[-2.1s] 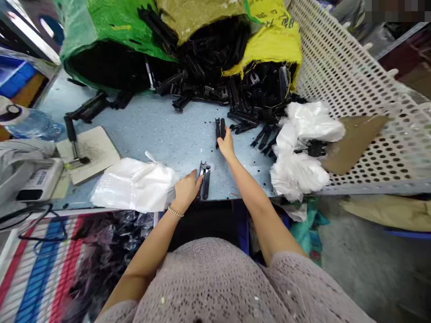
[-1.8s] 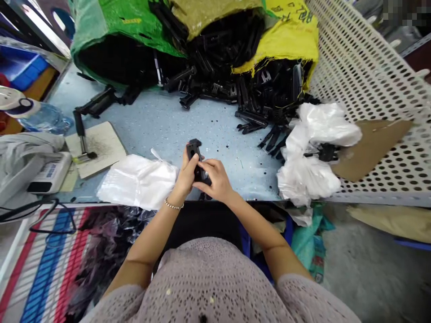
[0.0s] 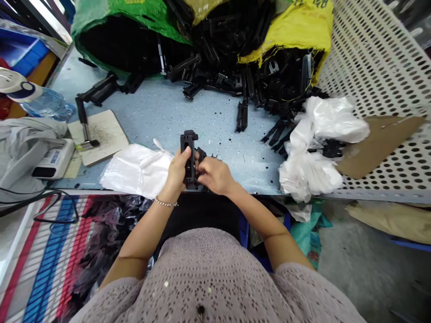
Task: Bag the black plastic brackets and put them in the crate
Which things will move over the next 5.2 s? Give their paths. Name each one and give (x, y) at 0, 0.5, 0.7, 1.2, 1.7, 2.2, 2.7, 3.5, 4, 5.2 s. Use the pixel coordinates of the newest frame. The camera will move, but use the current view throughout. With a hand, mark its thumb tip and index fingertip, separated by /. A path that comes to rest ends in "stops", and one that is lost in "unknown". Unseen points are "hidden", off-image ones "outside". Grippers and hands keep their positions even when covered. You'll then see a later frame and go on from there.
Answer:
black plastic bracket: (209, 166) (216, 173) (216, 173) (216, 173) (216, 173) (216, 173) (216, 173) (225, 167) (232, 166) (232, 166)
black plastic bracket: (190, 160) (196, 168) (217, 170) stops
black plastic bracket: (242, 116) (242, 116) (230, 121) (205, 153) (187, 155) (199, 165) (202, 167) (206, 170) stops
black plastic bracket: hidden hidden hidden hidden (276, 130) (251, 132) (207, 156) (196, 165) (197, 166) (195, 170)
left hand: (194, 147)/(198, 155) (197, 165)/(187, 152) (205, 159)/(194, 143) (208, 156)/(201, 140) (190, 148)/(189, 150) (202, 158)/(199, 149) (212, 162)/(201, 144) (197, 158)/(193, 151) (193, 171)/(187, 159) (193, 188)/(187, 186)
right hand: (199, 172)/(199, 173) (243, 118)/(246, 111) (238, 127)/(236, 124) (214, 146)/(212, 155) (224, 153)/(222, 154) (256, 148)/(248, 138) (215, 144)/(216, 157) (224, 174)/(226, 159) (203, 187)/(203, 176) (203, 184)/(206, 171)

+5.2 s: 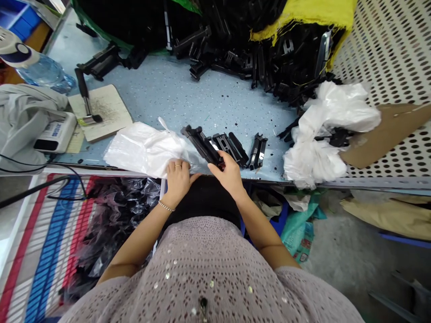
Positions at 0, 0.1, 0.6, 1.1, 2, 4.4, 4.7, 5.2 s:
black plastic bracket: (212, 152) (212, 152) (212, 152) (212, 152) (212, 152) (212, 152) (209, 152) (193, 146)
black plastic bracket: (203, 147) (207, 143) (190, 151) (187, 147) (214, 146) hidden hidden hidden
left hand: (198, 170)/(192, 168) (193, 167)/(190, 169) (185, 157)/(184, 160) (178, 154)/(177, 156) (196, 158)/(196, 161) unknown
right hand: (210, 165)/(213, 152) (212, 163)/(214, 154) (200, 166)/(196, 167) (196, 160)/(196, 163) (219, 161)/(213, 156) (222, 161)/(223, 155) (223, 158)/(224, 153) (196, 158)/(197, 160)

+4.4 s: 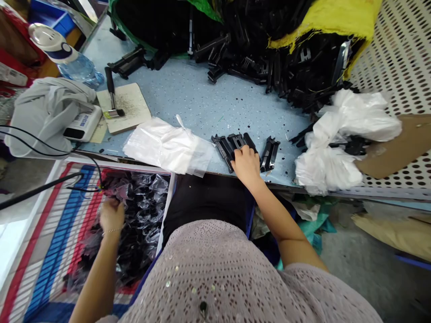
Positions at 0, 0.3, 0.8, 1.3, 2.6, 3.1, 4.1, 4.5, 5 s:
black plastic bracket: (236, 144) (236, 144) (236, 144) (236, 144) (236, 144) (226, 148) (204, 141) (204, 139) (199, 139)
black plastic bracket: (223, 153) (222, 151) (208, 143) (220, 165) hidden hidden hidden hidden hidden
clear plastic bag: hidden hidden hidden hidden (182, 148) (186, 145) (185, 152) (187, 157) (186, 157)
right hand: (233, 160)/(235, 155) (235, 157)/(236, 153) (210, 155)/(210, 157) (221, 173)/(217, 178) (238, 152)/(234, 146) (229, 164)/(230, 155) (206, 152)/(199, 155) stops

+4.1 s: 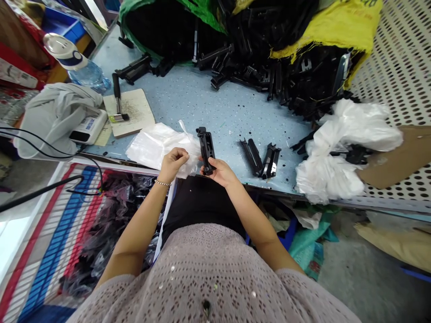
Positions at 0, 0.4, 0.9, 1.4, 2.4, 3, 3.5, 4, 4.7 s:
black plastic bracket: (252, 156) (252, 156) (252, 156) (252, 156) (252, 156) (252, 156) (251, 149) (229, 156) (223, 148)
black plastic bracket: (206, 151) (206, 150) (202, 149) (204, 142) (226, 165) (212, 167) (121, 221) hidden hidden
clear plastic bag: (187, 157) (189, 162) (188, 162) (189, 161) (195, 155) (201, 155) (125, 220) hidden hidden
left hand: (191, 157)/(188, 157) (196, 158)/(189, 160) (195, 160)/(188, 159) (189, 160)/(184, 159) (185, 161)/(191, 145) (205, 187)/(223, 174) (126, 226)/(126, 219) unknown
right hand: (208, 158)/(201, 160) (208, 159)/(200, 159) (206, 158)/(199, 159) (208, 156)/(199, 156) (224, 176)/(209, 175) (208, 178)/(208, 167) (245, 149)/(247, 142) (234, 160)/(229, 155) (223, 162)/(220, 158)

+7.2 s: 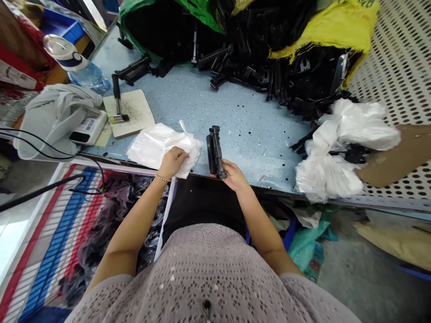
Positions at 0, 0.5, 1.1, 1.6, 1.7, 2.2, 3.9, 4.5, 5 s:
black plastic bracket: (215, 152) (208, 147) (204, 168) (208, 164) (202, 166) (198, 165) hidden hidden hidden
bunch of black plastic brackets: (240, 74) (240, 74) (240, 74) (240, 74) (240, 74) (240, 74) (240, 74) (254, 62) (251, 75)
left hand: (188, 155)/(187, 159) (178, 153)/(179, 154) (184, 160)/(189, 147) (176, 165)/(184, 152) (178, 165)/(183, 147) (191, 177)/(201, 160) (151, 219)/(150, 220) (229, 68)/(222, 48) (233, 83)/(241, 67)
right hand: (216, 164)/(213, 162) (208, 157)/(207, 159) (210, 179)/(201, 176) (208, 173)/(199, 172) (207, 174)/(197, 173) (202, 171)/(199, 172) (233, 164)/(232, 162) (275, 82)/(290, 81) (267, 97)/(278, 85)

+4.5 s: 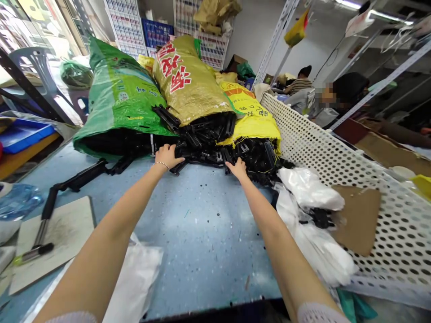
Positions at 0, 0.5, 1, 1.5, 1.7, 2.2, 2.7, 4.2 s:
black plastic bracket: hidden hidden hidden (190, 287) (195, 314) (201, 322) (193, 301) (203, 281)
black plastic bracket: hidden hidden hidden (228, 227) (228, 227) (228, 227) (228, 227) (181, 268)
bunch of black plastic brackets: (204, 154) (205, 162) (197, 181) (190, 198) stops
left hand: (184, 161)/(176, 147) (191, 171)/(195, 157) (189, 209)/(183, 183) (196, 287)/(194, 249) (200, 320)/(194, 268) (205, 312)/(201, 274) (190, 272)/(194, 270) (183, 261)/(184, 244)
right hand: (227, 163)/(238, 159) (224, 174)/(230, 163) (212, 204)/(214, 191) (204, 289)/(201, 279) (208, 297)/(210, 279) (209, 302)/(212, 285) outside (196, 275)/(200, 285)

